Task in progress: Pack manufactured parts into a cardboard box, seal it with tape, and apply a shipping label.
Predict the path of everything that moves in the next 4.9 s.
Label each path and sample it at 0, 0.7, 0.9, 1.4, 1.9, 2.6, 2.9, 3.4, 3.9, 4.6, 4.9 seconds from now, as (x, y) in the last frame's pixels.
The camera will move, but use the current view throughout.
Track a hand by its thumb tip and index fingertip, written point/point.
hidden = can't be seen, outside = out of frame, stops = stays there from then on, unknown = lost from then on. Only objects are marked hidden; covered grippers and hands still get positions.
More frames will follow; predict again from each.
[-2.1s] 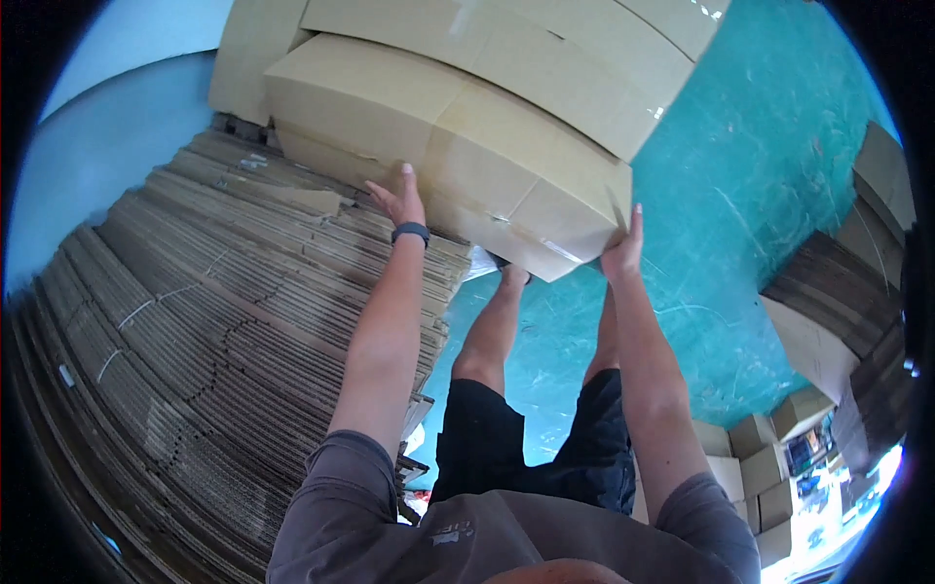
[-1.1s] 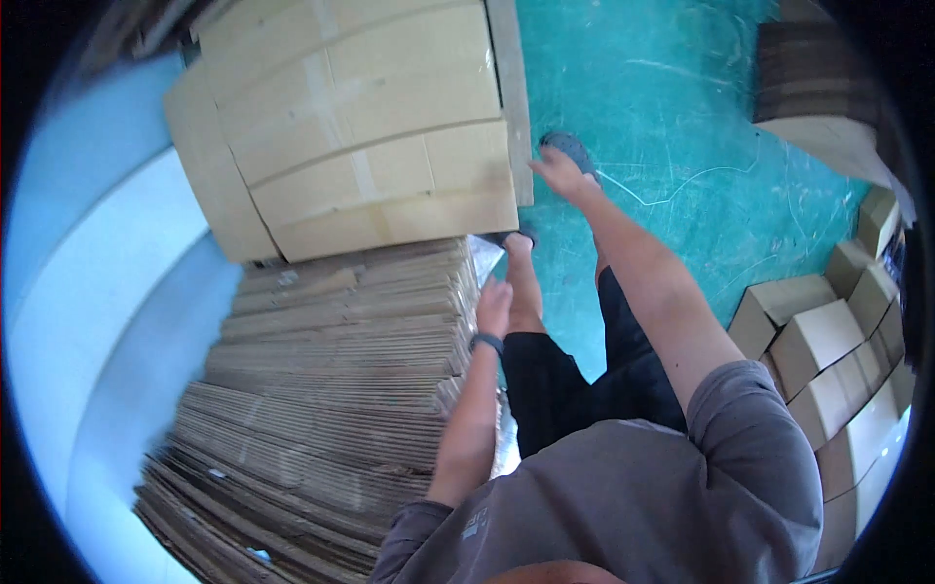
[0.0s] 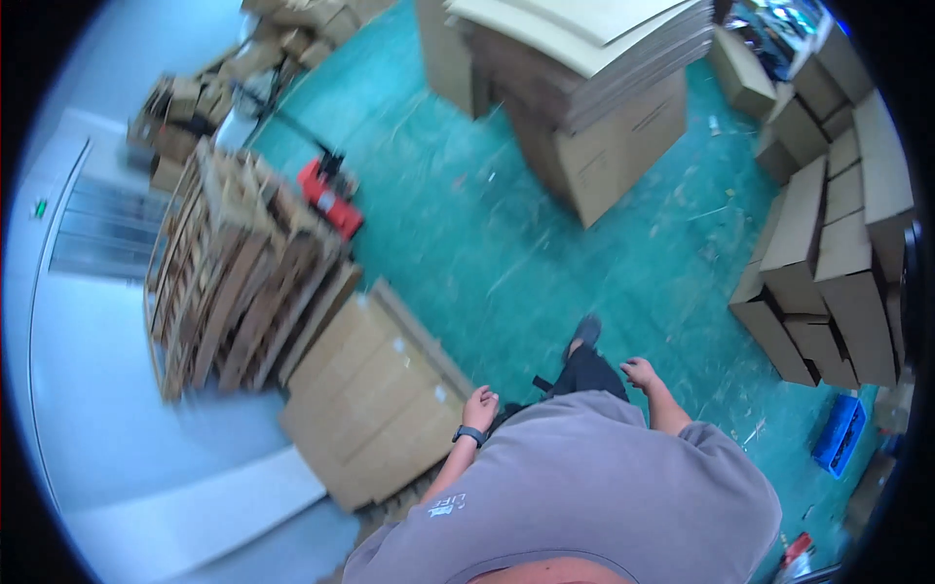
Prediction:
open long cardboard box: (742, 73) (742, 73) (742, 73) (742, 73) (742, 73) (742, 73) (742, 73) (701, 59) (725, 40) outside outside
left hand: (497, 391)/(488, 382) (692, 24)/outside (707, 2)/outside outside outside outside outside outside outside outside outside
right hand: (620, 365)/(626, 362) (734, 267)/(732, 274) (754, 217)/(751, 224) (793, 118)/(793, 124) (780, 58)/(783, 63) (757, 51)/(757, 57) (729, 39)/(730, 44) (694, 41)/(696, 44) (736, 23)/(735, 23) unknown

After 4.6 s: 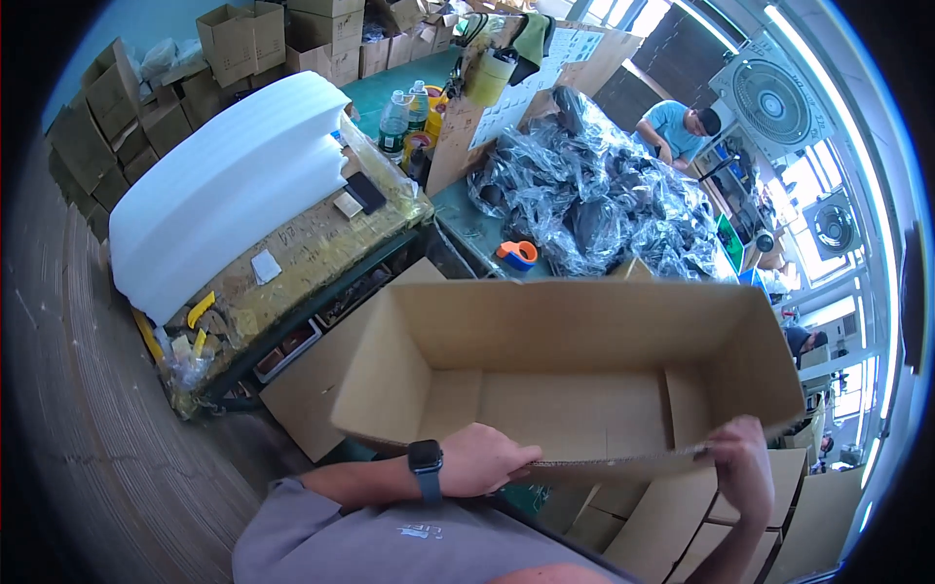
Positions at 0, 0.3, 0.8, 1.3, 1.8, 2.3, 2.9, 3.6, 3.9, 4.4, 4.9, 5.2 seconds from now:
open long cardboard box: (567, 380) (431, 309) (379, 300) (406, 293) (366, 312) stops
left hand: (524, 470)/(528, 461) (425, 394)/(432, 378) (380, 370)/(378, 356) (504, 293)/(495, 276) (523, 258)/(516, 247) (479, 263)/(475, 251) (456, 261)/(455, 251) (453, 269)/(449, 256) (451, 277)/(447, 264) stops
right hand: (720, 459)/(704, 458) (580, 315)/(562, 311) (494, 277)/(483, 268) (541, 235)/(536, 233) (555, 107)/(550, 101) (539, 49)/(537, 44) (539, 48)/(528, 55) (523, 52)/(541, 55) (542, 50)/(542, 48) (532, 42)/(532, 49) (516, 55)/(520, 59) (516, 56)/(519, 54)

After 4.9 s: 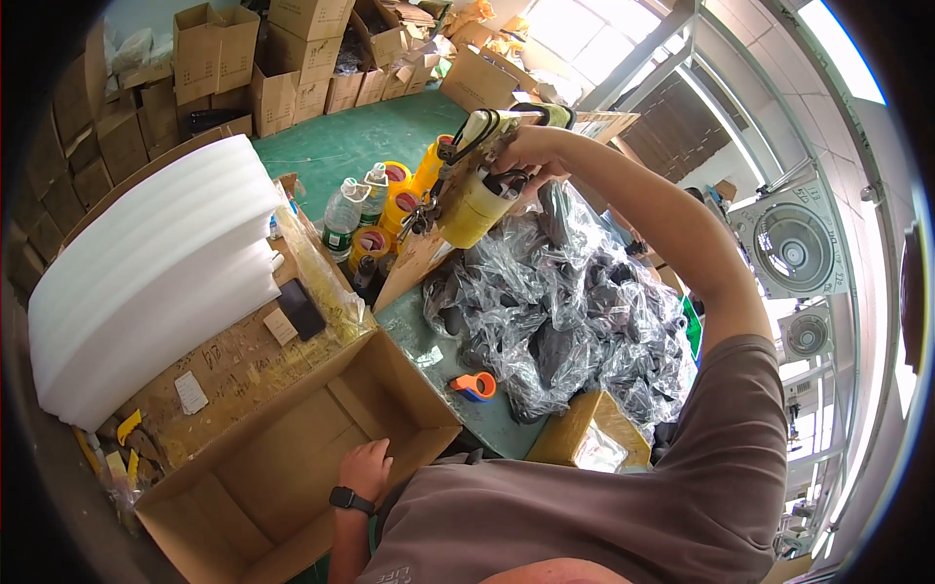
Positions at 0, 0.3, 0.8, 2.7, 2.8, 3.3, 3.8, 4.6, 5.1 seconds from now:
open long cardboard box: (292, 464) (292, 464) (292, 464) (292, 464) (305, 459) (322, 458) stops
thin black pen-like tool: hidden (497, 165) (573, 135) hidden hidden hidden hidden hidden hidden
bagged black bicycle saddle: (556, 215) (556, 215) (556, 215) (556, 215) (556, 215) (558, 210) (500, 338) (255, 483) (234, 507)
bagged black bicycle saddle: hidden hidden hidden hidden hidden hidden (554, 251) (400, 398) (272, 504)
left hand: (389, 459)/(385, 442) (389, 456)/(385, 439) (390, 456)/(386, 438) (444, 399)/(426, 396) (416, 410)/(403, 414) (508, 344)/(485, 323) (525, 364)/(505, 353) (283, 513)/(258, 512) (256, 528)/(242, 519)
right hand: (491, 170)/(493, 172) (490, 170)/(494, 163) (612, 113)/(602, 113) (636, 243)/(634, 246) (594, 251)/(589, 250) (554, 220)/(555, 216) (566, 280)/(597, 267) (466, 412)/(446, 385) (268, 498)/(258, 485)

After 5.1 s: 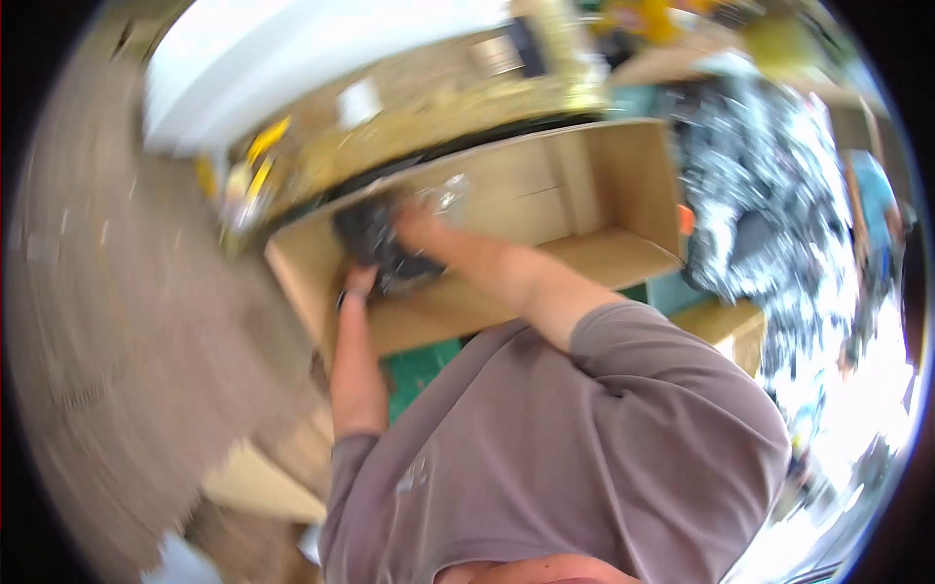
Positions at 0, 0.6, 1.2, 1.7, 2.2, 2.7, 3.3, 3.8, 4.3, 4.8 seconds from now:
bagged black bicycle saddle: (365, 237) (388, 236) stops
bagged black bicycle saddle: (409, 241) (426, 222) stops
bagged black bicycle saddle: hidden (800, 150) (740, 165) (655, 186) (446, 209) (465, 210) stops
bagged black bicycle saddle: hidden hidden (814, 209) (804, 213) (528, 224) (504, 205) stops
bagged black bicycle saddle: hidden hidden hidden hidden hidden (764, 133) (745, 141) (691, 188) (492, 185) (537, 189)
bagged black bicycle saddle: hidden hidden hidden hidden hidden hidden (785, 115) (783, 132) (611, 203) (572, 189)
left hand: (378, 262)/(368, 250) (685, 199)/(683, 157) (737, 199)/(725, 176) (663, 244)/(640, 210) (466, 231)/(449, 235) (501, 240)/(477, 214) (728, 155)/(724, 160) (670, 247)/(661, 225) (521, 209)/(494, 208) (513, 220)/(489, 197)
right hand: (408, 233)/(403, 218) (794, 133)/(800, 174) (820, 200)/(825, 220) (798, 226)/(801, 215) (532, 202)/(530, 200) (736, 132)/(749, 117) (744, 192)/(743, 172) (779, 152)/(772, 148) (630, 189)/(623, 185) (703, 122)/(700, 112)

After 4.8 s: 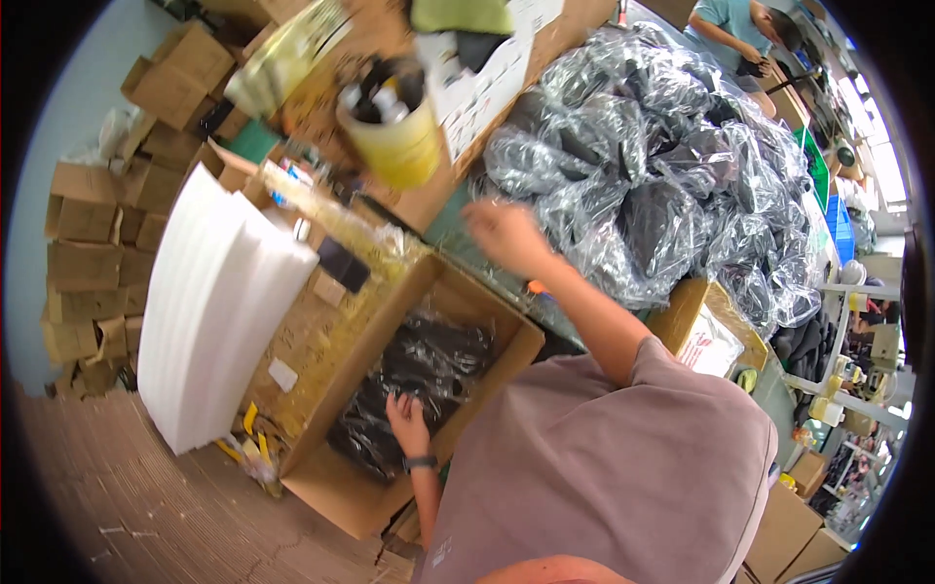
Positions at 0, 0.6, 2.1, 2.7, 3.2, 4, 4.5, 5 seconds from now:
bagged black bicycle saddle: (526, 158) (580, 122) (472, 306) (463, 323) (463, 323) hidden hidden hidden
white foam sheet: hidden hidden (246, 299) (191, 294) (283, 307) (421, 380) stops
bagged black bicycle saddle: hidden hidden hidden hidden (768, 314) (781, 289) (649, 398) (526, 432)
bagged black bicycle saddle: hidden hidden hidden hidden hidden (833, 283) (807, 240) (826, 314)
left hand: (415, 401)/(392, 393) (558, 223)/(543, 215) (494, 315)/(486, 323) (205, 310)/(203, 305) (356, 375)/(357, 372) (752, 363)/(740, 342) (674, 418)/(678, 414) (582, 457)/(579, 441)
right hand: (475, 225)/(470, 215) (601, 183)/(606, 152) (634, 337)/(645, 305) (607, 388)/(613, 374) (689, 386)/(687, 370) (776, 324)/(772, 313) (801, 257)/(815, 262) (814, 335)/(811, 328)

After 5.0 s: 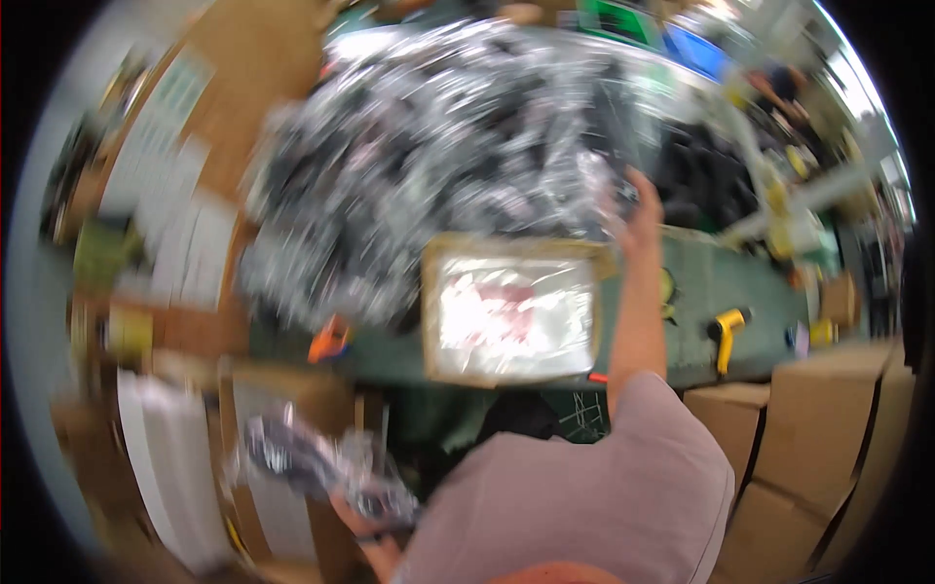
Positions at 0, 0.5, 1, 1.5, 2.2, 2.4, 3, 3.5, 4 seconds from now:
bagged black bicycle saddle: (314, 467) (298, 541) (330, 532) (350, 532) (331, 536) (300, 514) (306, 530) stops
bagged black bicycle saddle: (614, 139) (269, 454) (306, 446) (288, 483) (315, 513) stops
bagged black bicycle saddle: hidden hidden hidden hidden hidden (337, 253) (319, 248) (239, 380) (278, 485)
bagged black bicycle saddle: hidden hidden hidden hidden hidden hidden hidden (300, 240) (299, 272)
left hand: (352, 479)/(356, 465) (301, 562)/(293, 562) (321, 559)/(312, 553) (314, 543)/(317, 539) (311, 544)/(290, 537) (281, 510)/(254, 504) (314, 302)/(335, 296) (245, 418)/(280, 396) (286, 505)/(278, 495)
right hand: (630, 178)/(621, 174) (301, 466)/(289, 433) (316, 447)/(325, 440) (302, 487)/(304, 485) (288, 494)/(281, 485) (307, 309)/(310, 286) (344, 292)/(354, 277) (315, 236)/(313, 203) (315, 303)/(318, 286)

